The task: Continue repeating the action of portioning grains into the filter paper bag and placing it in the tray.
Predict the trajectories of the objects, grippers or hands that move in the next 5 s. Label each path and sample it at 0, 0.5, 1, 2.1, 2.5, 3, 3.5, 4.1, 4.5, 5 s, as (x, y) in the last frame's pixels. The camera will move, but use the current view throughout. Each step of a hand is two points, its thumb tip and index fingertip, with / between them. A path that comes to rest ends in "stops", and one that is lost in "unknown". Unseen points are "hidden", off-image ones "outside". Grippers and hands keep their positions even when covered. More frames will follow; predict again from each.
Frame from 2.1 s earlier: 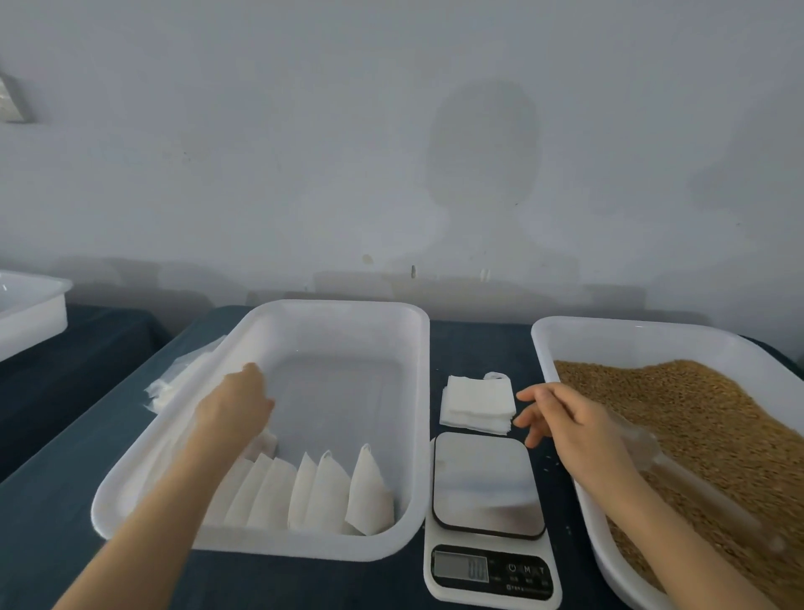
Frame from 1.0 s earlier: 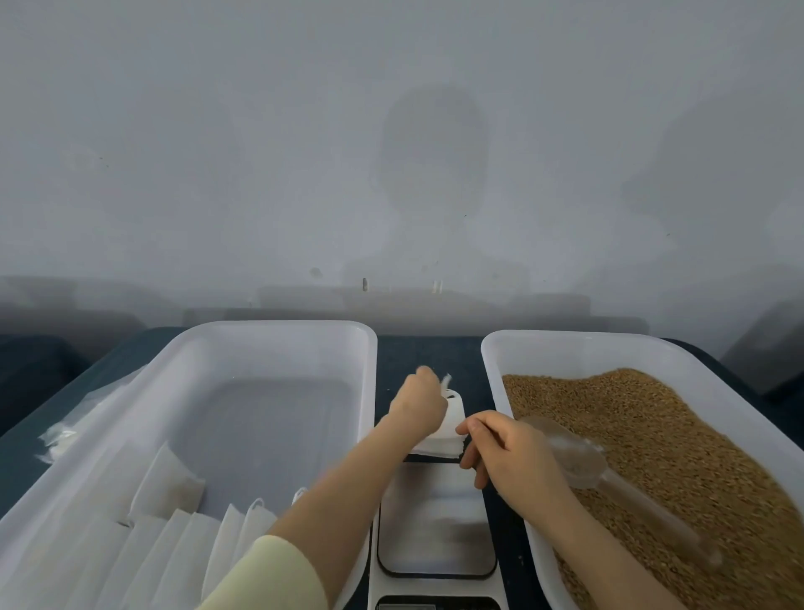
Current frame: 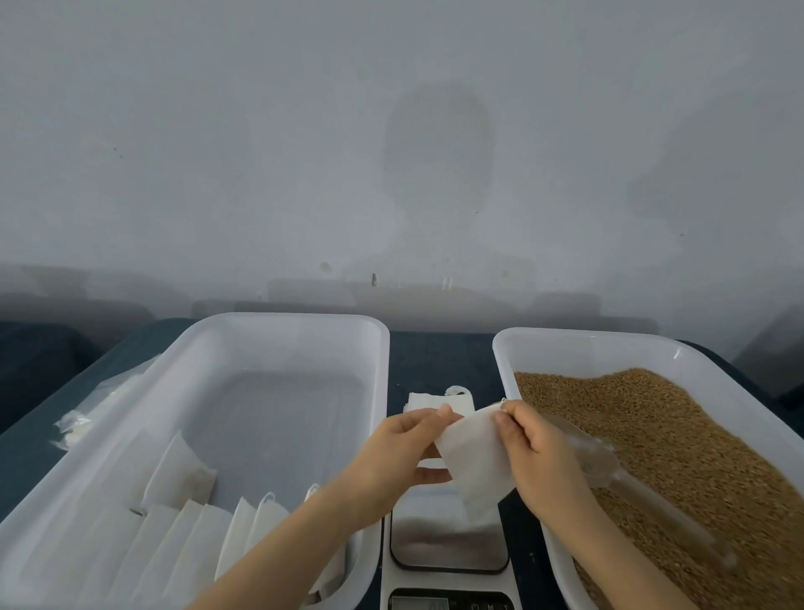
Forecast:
white filter paper bag: (477, 458) (490, 479) (478, 457) (463, 450) (455, 413) (460, 422) (469, 423) (464, 463) (461, 457) (464, 470)
left hand: (449, 411)/(473, 428) (471, 446)/(483, 457) (470, 452)/(477, 463) (458, 437)/(459, 451) (471, 451)/(471, 461) (423, 397)/(415, 387) (439, 405)/(425, 388) (485, 478)/(481, 426) (477, 467)/(466, 423) (476, 469)/(467, 432)
right hand: (493, 412)/(487, 431) (490, 418)/(471, 427) (488, 419)/(492, 394) (468, 452)/(461, 449) (471, 441)/(482, 465) (474, 421)/(470, 430) (478, 416)/(490, 448) (471, 445)/(468, 472) (550, 405)/(539, 409) (606, 488)/(601, 478)

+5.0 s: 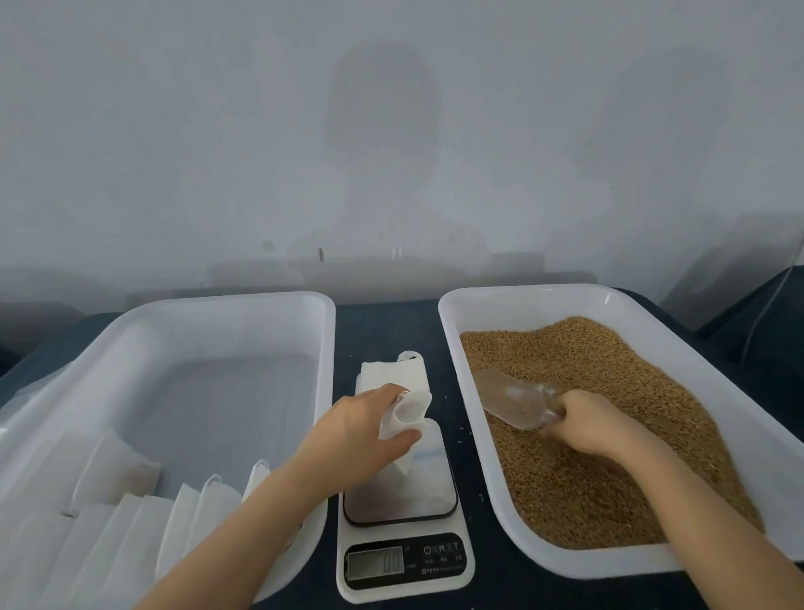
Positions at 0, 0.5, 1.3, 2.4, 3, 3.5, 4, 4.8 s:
clear plastic scoop: (534, 407) (555, 426) (543, 453) (527, 357) (487, 377) (486, 384) (477, 378) (450, 363)
left hand: (421, 424)/(412, 392) (421, 425)/(411, 391) (421, 426)/(411, 392) (425, 430)/(414, 392) (422, 421)/(411, 390) (427, 423)/(410, 389) (430, 432)/(407, 403) (434, 426)/(412, 409)
right hand: (544, 426)/(540, 418) (541, 449)/(560, 449) (534, 455)/(542, 466) (535, 380)/(541, 354) (517, 379)/(512, 355) (520, 393)/(507, 357) (522, 386)/(497, 350) (500, 348)/(485, 328)

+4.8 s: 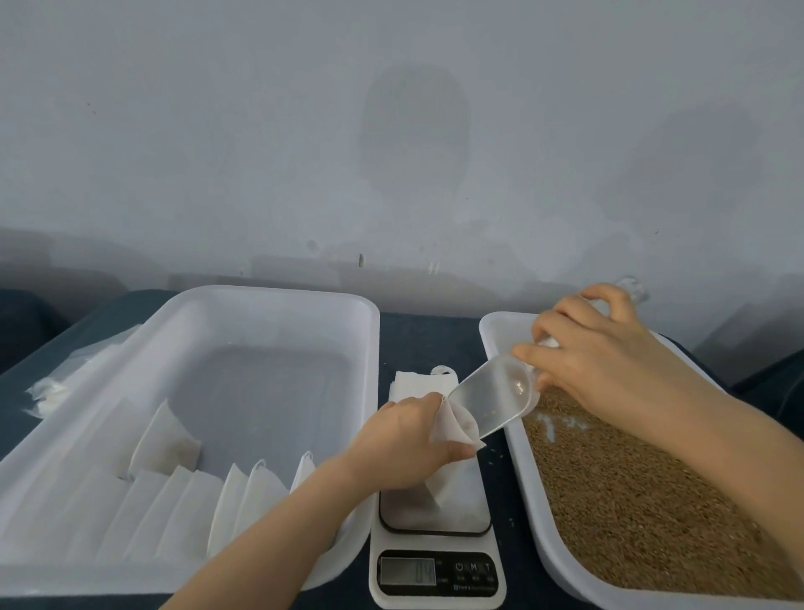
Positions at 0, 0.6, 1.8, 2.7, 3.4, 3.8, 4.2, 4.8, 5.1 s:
clear plastic scoop: (513, 384) (516, 384) (599, 476) (592, 444) (588, 402) (545, 403) (528, 398) (498, 389) (481, 396)
white filter paper bag: (450, 438) (440, 451) (442, 446) (442, 445) (441, 445) (440, 449) (440, 450) (441, 459) (444, 442)
left hand: (480, 444)/(457, 423) (468, 438)/(437, 414) (471, 438)/(443, 407) stops
right hand: (555, 376)/(545, 355) (557, 385)/(556, 369) (613, 470)/(612, 468) (576, 470)/(602, 427) (576, 440)/(583, 383) (551, 429)/(524, 361) (537, 413)/(504, 355) (537, 363)/(516, 364) (514, 355)/(502, 364)

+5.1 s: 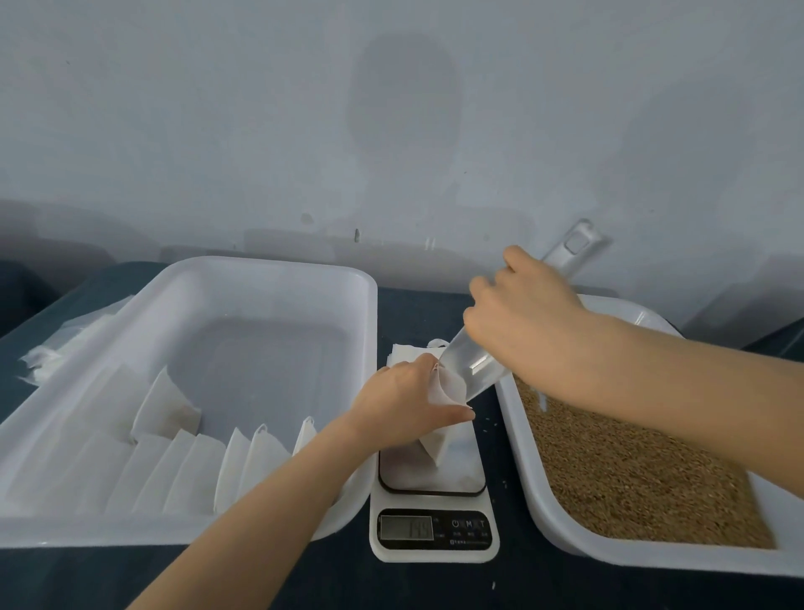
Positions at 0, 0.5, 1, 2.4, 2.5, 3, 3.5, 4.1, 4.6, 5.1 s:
clear plastic scoop: (484, 356) (564, 379) (559, 417) (585, 427) stops
left hand: (472, 407)/(436, 374) (467, 398)/(440, 370) (468, 400)/(441, 370) (429, 372)/(424, 379) (427, 372)/(422, 380) (434, 381)/(428, 387) (438, 385)/(434, 385) (437, 384)/(435, 386) (447, 414)/(438, 385) (439, 402)/(437, 395)
right hand: (515, 321)/(503, 329) (573, 406)/(595, 382) (526, 379)/(533, 352) (481, 374)/(469, 351) (480, 376)/(467, 353) (467, 390)/(454, 370) (464, 390)/(450, 368) (466, 392)/(450, 369) (467, 392)/(451, 369) (446, 423)/(442, 403)

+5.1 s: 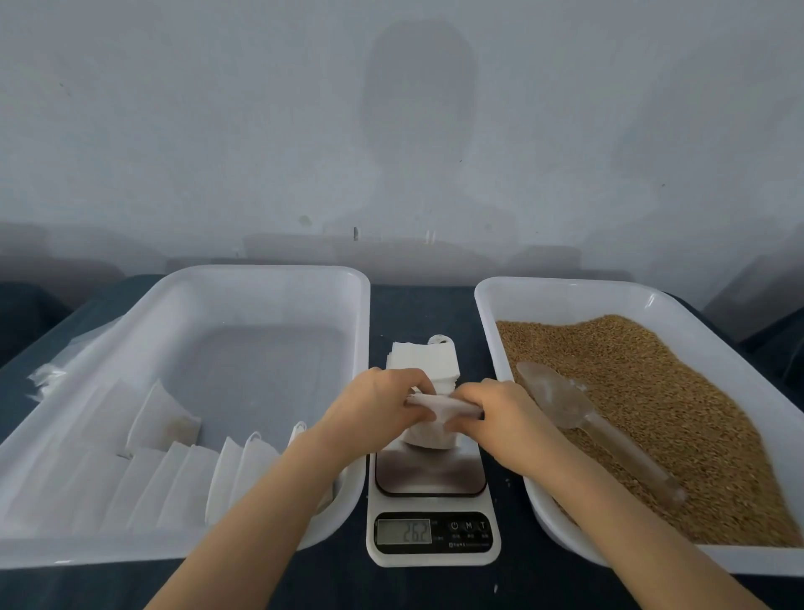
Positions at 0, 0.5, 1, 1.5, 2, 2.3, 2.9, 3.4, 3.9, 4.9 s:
clear plastic scoop: (587, 418) (587, 418) (587, 418) (587, 418) (587, 418) (587, 418) (600, 406) (615, 402) (631, 398) (604, 410)
white filter paper bag: (437, 420) (437, 409) (214, 384) (180, 410) stops
white filter paper bag: (423, 358) (423, 358) (423, 358) (423, 358) (423, 358) (446, 354) (441, 346) (448, 371) (443, 388) (444, 379)
left hand: (433, 401)/(432, 394) (426, 392)/(413, 406) (193, 379)/(204, 394) (153, 412)/(151, 431) (407, 360)/(416, 354) (420, 365)/(415, 361) (411, 357)/(415, 359) (410, 377)/(424, 365) (421, 372)/(436, 365) (444, 372)/(431, 383)
right hand: (441, 423)/(437, 402) (459, 393)/(460, 392) (472, 378)/(469, 376) (474, 381)/(471, 379) (491, 365)/(489, 369) (525, 357)/(518, 354) (608, 416)/(623, 424) (730, 432)/(733, 401) (640, 417)/(645, 401) (596, 431)/(618, 428)

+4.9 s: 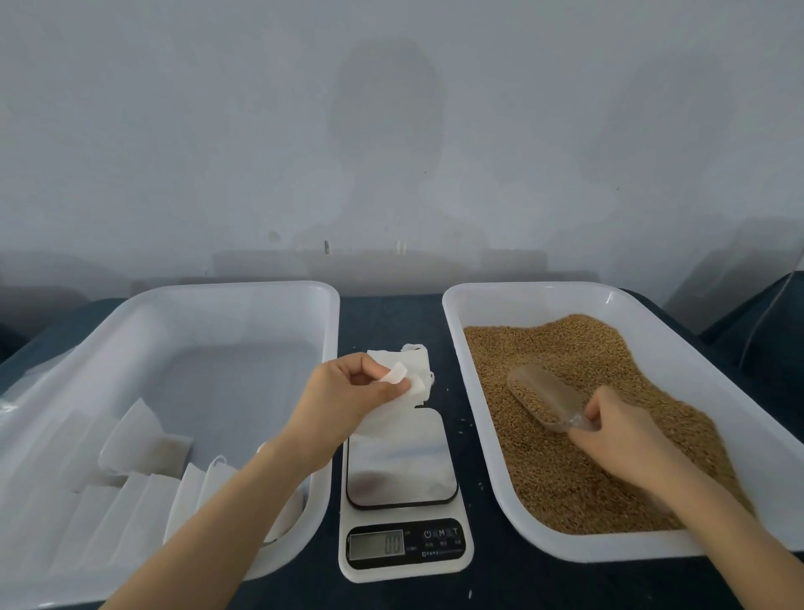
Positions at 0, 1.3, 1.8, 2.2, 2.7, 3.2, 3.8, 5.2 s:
clear plastic scoop: (565, 407) (496, 412) (468, 410) (535, 396) (560, 413) (539, 426) stops
white filter paper bag: (397, 389) (412, 422) (407, 435) (417, 439) (420, 392) (405, 383) (418, 401) (423, 412)
left hand: (409, 381)/(395, 392) (431, 426)/(416, 409) (426, 418)/(427, 389) (408, 460)/(397, 430) (415, 402)/(405, 409) (414, 393)/(398, 381) (417, 392)/(403, 376) (446, 429)/(436, 376)
right hand: (563, 429)/(583, 424) (553, 424)/(536, 400) (534, 413)/(518, 392) (575, 412)/(568, 391) (572, 430)/(581, 418) (513, 393)/(521, 367) (440, 388)/(433, 393) (431, 383)/(425, 404)

